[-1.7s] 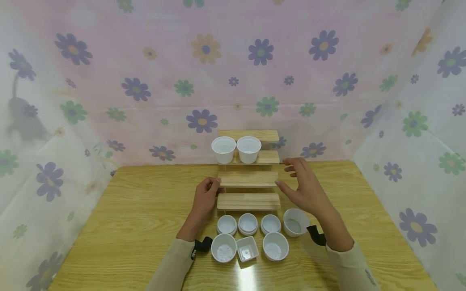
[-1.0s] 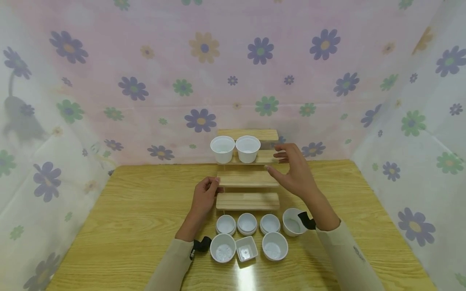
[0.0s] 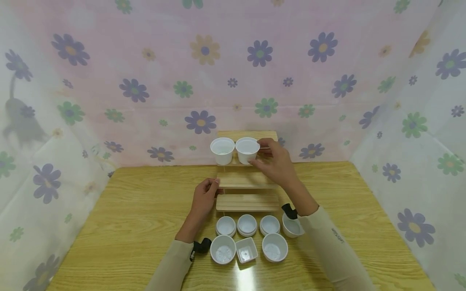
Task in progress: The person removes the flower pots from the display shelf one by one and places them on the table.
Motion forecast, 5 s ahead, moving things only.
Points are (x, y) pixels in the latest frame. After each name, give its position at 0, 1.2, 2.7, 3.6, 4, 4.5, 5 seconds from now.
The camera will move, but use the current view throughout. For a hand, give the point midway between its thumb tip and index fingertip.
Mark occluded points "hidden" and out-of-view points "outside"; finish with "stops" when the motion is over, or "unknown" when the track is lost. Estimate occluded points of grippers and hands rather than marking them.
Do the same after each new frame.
white round plastic flower pot: (247, 150) (250, 150) (267, 161) (282, 177) (288, 183) (291, 188) (296, 194)
right hand: (249, 153) (246, 150) (262, 161) (278, 177) (285, 184) (287, 186) (290, 193)

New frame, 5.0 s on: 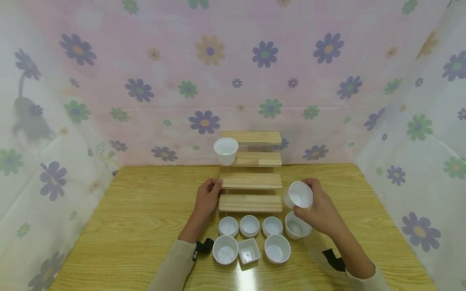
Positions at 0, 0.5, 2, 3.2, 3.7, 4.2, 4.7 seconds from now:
white round plastic flower pot: (299, 196) (304, 204) (323, 223) (320, 225) (323, 230) stops
right hand: (294, 195) (299, 201) (316, 223) (312, 225) (303, 216) (296, 203) (291, 199)

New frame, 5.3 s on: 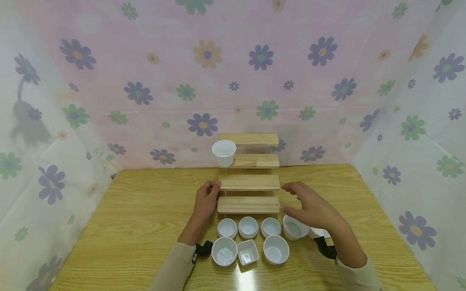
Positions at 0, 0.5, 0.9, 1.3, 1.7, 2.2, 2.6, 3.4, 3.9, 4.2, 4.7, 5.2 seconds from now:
right hand: (276, 197) (270, 191) (267, 181) (260, 177) (252, 171) (241, 172) (237, 174) (229, 160) (218, 153) (216, 151) (218, 151) (220, 154)

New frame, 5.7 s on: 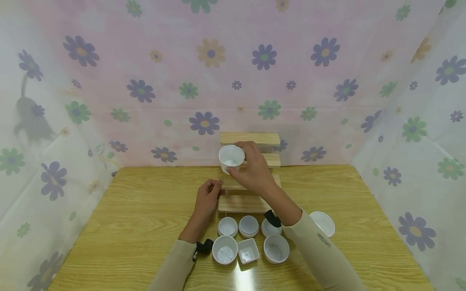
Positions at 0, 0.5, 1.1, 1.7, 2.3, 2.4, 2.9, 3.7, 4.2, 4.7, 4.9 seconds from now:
white round plastic flower pot: (232, 158) (240, 164) (252, 171) (262, 177) (274, 183) (276, 183) (287, 185) (308, 190) (317, 193) (322, 194) (324, 195)
right hand: (226, 157) (235, 163) (247, 170) (257, 177) (269, 182) (270, 183) (282, 185) (304, 190) (312, 193) (317, 193) (318, 195)

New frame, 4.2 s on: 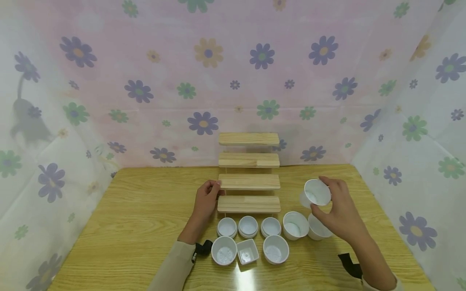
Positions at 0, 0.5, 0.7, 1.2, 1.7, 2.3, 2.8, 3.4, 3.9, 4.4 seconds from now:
white round plastic flower pot: (316, 193) (322, 194) (324, 195) (327, 201) (332, 203) (340, 205) (343, 209) (346, 219) stops
right hand: (311, 193) (316, 193) (317, 195) (321, 201) (324, 203) (334, 204) (339, 208) (340, 218) stops

